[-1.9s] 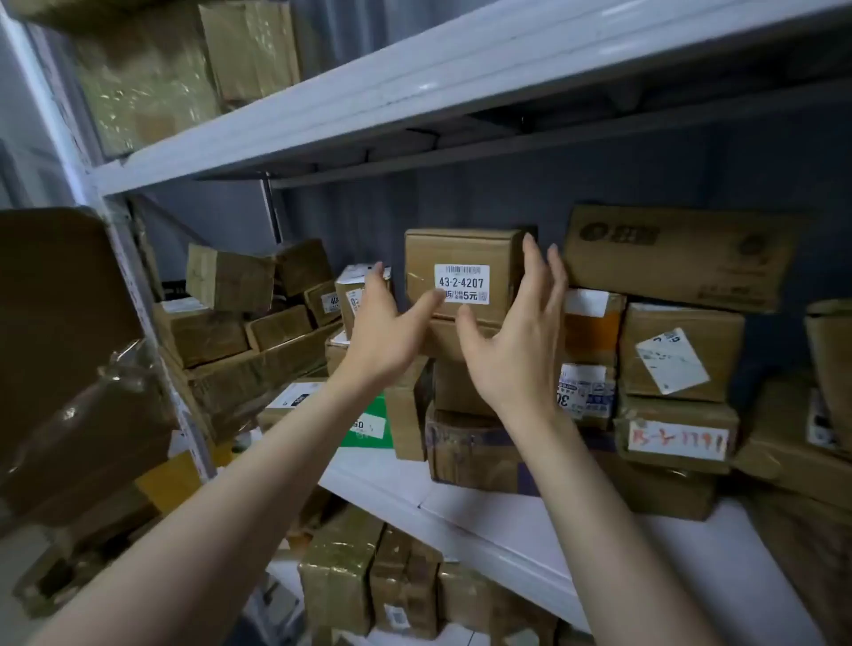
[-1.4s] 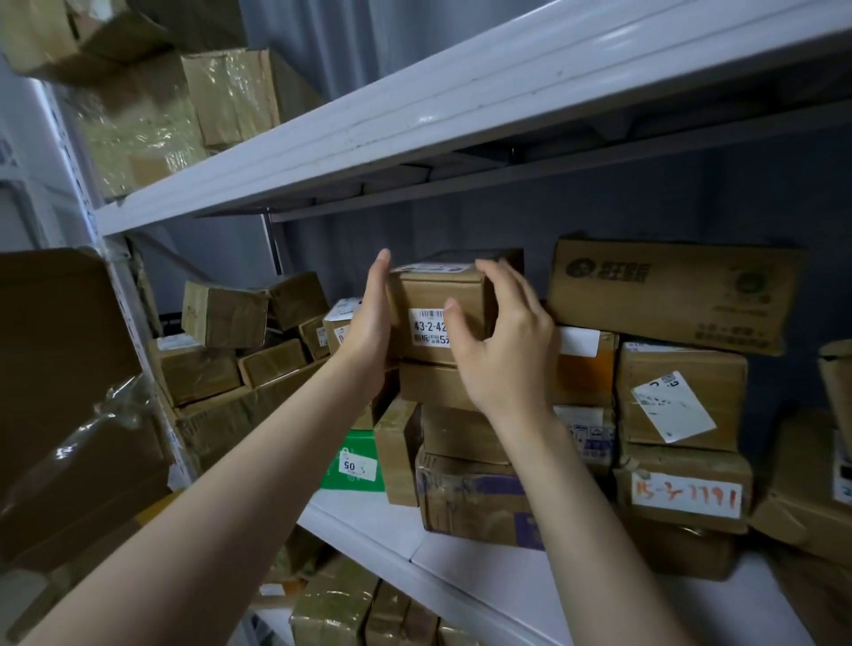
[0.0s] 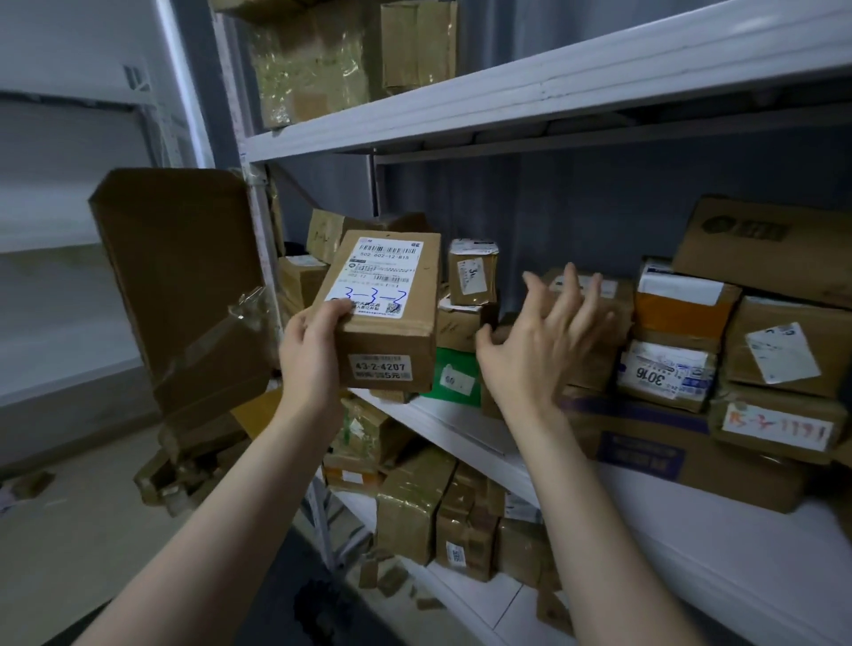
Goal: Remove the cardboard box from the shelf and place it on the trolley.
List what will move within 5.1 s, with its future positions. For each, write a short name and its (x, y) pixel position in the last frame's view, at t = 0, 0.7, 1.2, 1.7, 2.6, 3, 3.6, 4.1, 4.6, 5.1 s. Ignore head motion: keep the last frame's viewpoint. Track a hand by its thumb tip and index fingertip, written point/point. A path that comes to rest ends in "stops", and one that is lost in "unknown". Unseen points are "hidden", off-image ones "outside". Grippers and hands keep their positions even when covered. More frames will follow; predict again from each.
small cardboard box with label marked 3-3-2: (382, 306) outside outside outside outside outside stops
left hand: (344, 298)/(338, 302) outside outside outside outside outside outside (34, 645)/outside (218, 503)/(221, 492) (318, 467)/(316, 440)
right hand: (487, 328)/(530, 280) outside outside outside outside outside outside (41, 645)/outside (229, 492)/(224, 490) (319, 469)/(323, 469)

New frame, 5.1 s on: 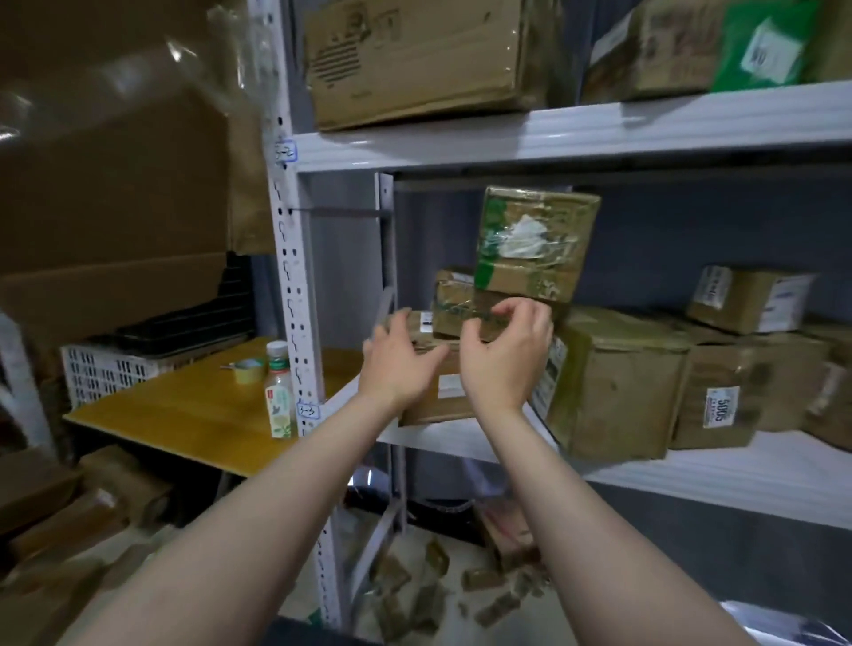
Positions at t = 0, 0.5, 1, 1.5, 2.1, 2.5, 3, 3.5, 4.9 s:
long cardboard box with green tape: (535, 244) (535, 244) (535, 244) (511, 228) (233, 414) outside outside hidden hidden
left hand: (447, 339)/(408, 308) (441, 360)/(415, 332) (435, 358)/(415, 345) (400, 297)/(375, 290) (185, 373)/(260, 419) outside outside unknown
right hand: (475, 323)/(493, 314) (444, 343)/(471, 355) (457, 249)/(580, 208) (448, 256)/(559, 211) (220, 524)/(291, 457) (94, 633)/(138, 593) outside unknown

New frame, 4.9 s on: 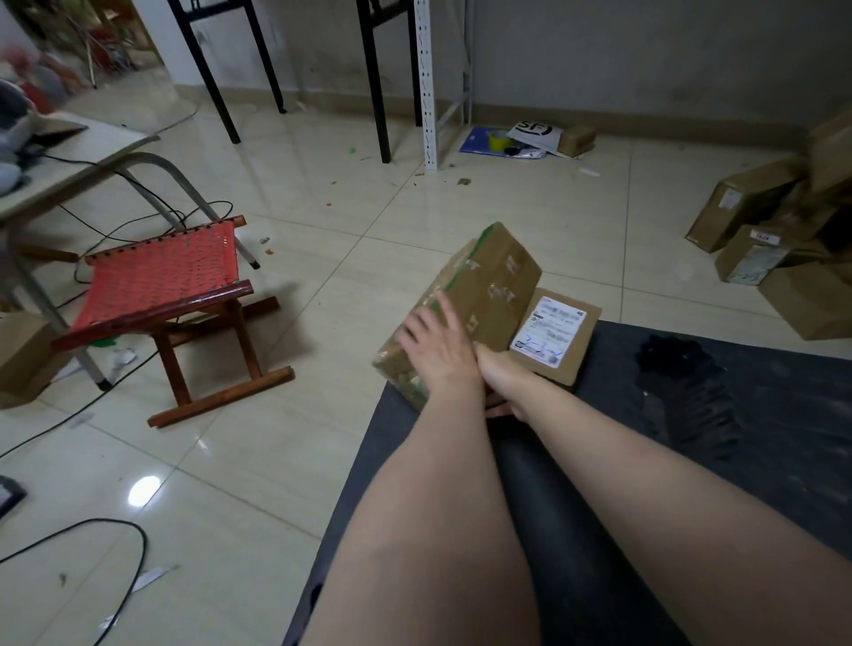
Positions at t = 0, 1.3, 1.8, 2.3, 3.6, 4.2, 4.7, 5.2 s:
small cardboard box with label marked 3-3-2: (551, 337) (551, 337) (587, 338) (557, 329) (657, 357) hidden hidden hidden
long cardboard box with green tape: (466, 306) (442, 335) (448, 339) (449, 334) hidden hidden hidden hidden
left hand: (459, 339)/(433, 294) (461, 419)/(375, 367) (490, 394)/(425, 330) (489, 387)/(408, 328) outside unknown
right hand: (469, 341)/(470, 370) (499, 358)/(507, 370) (540, 370)/(569, 352) (521, 390)/(525, 391) outside unknown

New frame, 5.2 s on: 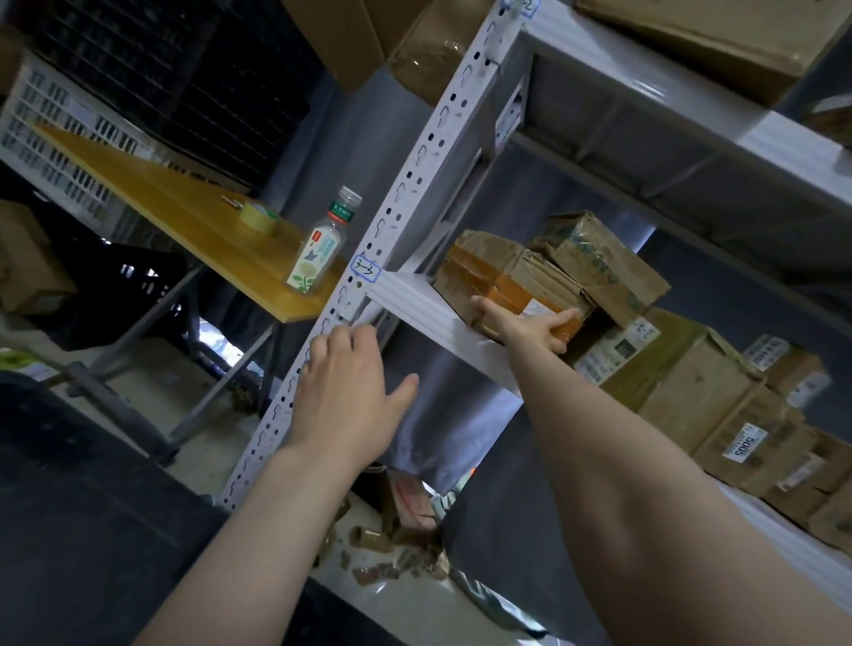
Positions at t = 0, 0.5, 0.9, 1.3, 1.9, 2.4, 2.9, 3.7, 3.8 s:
flat cardboard box with label marked 9-1-9: (602, 266) (602, 266) (594, 249) (604, 252) (586, 231) (647, 217) (694, 298) outside outside
left hand: (416, 365)/(372, 322) (350, 347)/(310, 321) (396, 327)/(361, 302) (379, 315)/(346, 288) (359, 287)/(317, 263) (297, 242)/(234, 229) (396, 283)/(331, 268) (251, 572)/(204, 559) outside
right hand: (470, 295)/(575, 313) (489, 292)/(572, 312) (550, 245)/(628, 229) (541, 226)/(591, 224) (573, 213)/(582, 212) (562, 208)/(572, 207) (543, 267)/(601, 191) (299, 601)/(339, 571) outside

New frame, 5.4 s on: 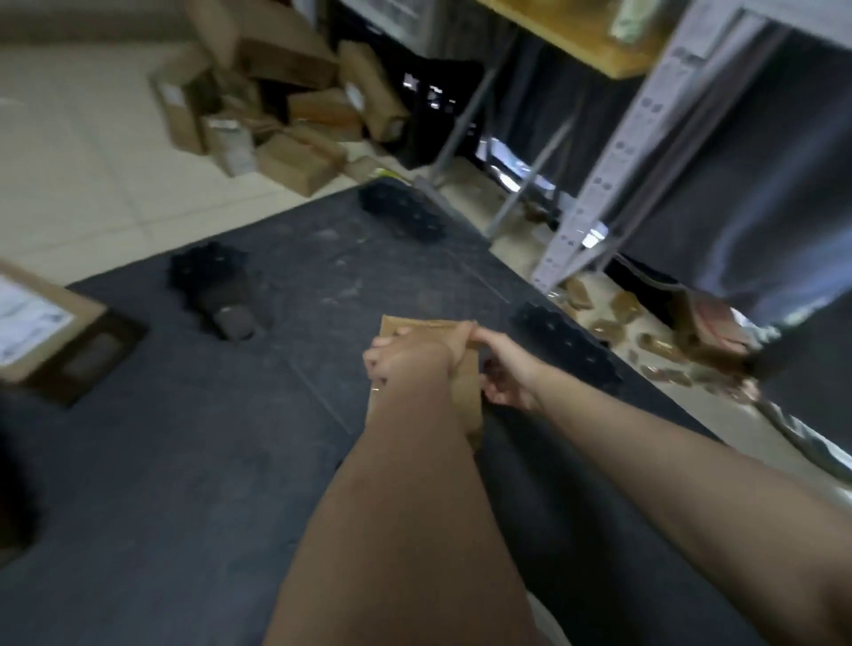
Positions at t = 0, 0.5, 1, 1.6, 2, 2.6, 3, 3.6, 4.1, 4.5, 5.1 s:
small cardboard box with label marked 3-3-2: (53, 336) (53, 336) (53, 336) (53, 336) (53, 336) (53, 336) (53, 336) outside outside outside outside
flat cardboard box with label marked 9-1-9: (429, 380) (216, 350) (194, 375) (204, 400) (183, 388) (162, 292) (154, 299) (179, 249) (109, 311) (97, 307) (114, 307)
right hand: (461, 329)/(469, 358) (158, 249)/(211, 294) (207, 325)/(262, 295) (200, 363)/(244, 366) (183, 341)/(226, 353) (218, 236)/(261, 296) (197, 224)/(207, 300) (194, 223)/(259, 225) (132, 275)/(143, 276) (149, 266)/(145, 279) (154, 300)/(199, 289)

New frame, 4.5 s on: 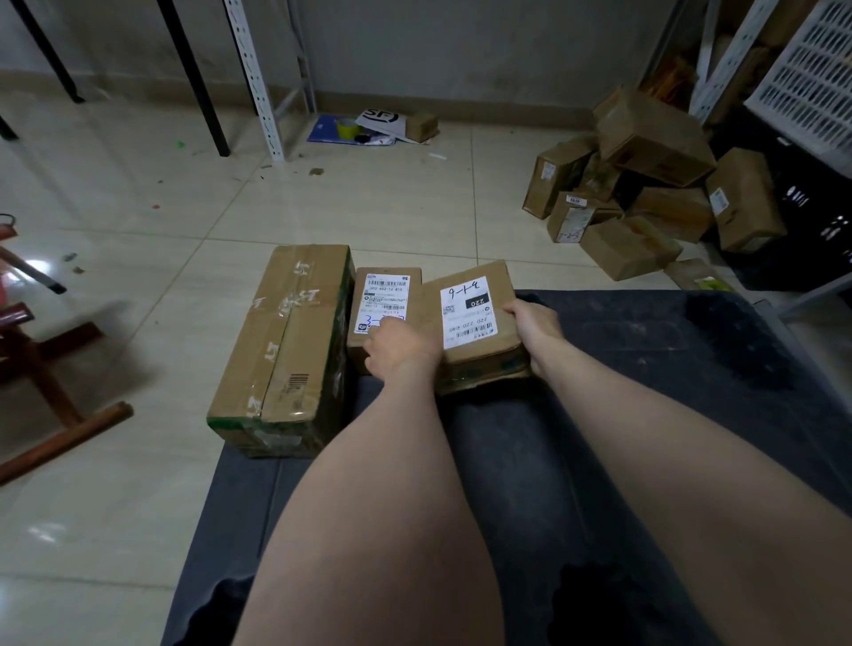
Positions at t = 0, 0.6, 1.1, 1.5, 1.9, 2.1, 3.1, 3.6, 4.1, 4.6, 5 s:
flat cardboard box with label marked 9-1-9: (473, 325) (474, 327) (470, 328) (470, 325) (472, 326) (472, 326) (513, 363) (490, 378) (498, 390) (470, 333) (468, 325)
left hand: (419, 329)/(396, 329) (423, 329)/(406, 331) (426, 326)/(413, 328) (430, 325)/(423, 329) (446, 329)/(435, 337) (453, 337)/(443, 345) (512, 386)/(507, 408) (456, 354)/(429, 336) (487, 405)/(456, 413) (497, 356)/(477, 352) (497, 340)/(478, 336)
right hand: (507, 306)/(499, 314) (492, 331)/(519, 334) (493, 360)/(496, 356) (491, 354)/(494, 353) (488, 355)/(507, 351) (480, 360)/(497, 336) (541, 336)/(553, 358) (509, 395)/(550, 381) (541, 356)/(590, 354) (508, 344)/(525, 331) (499, 352)/(502, 353)

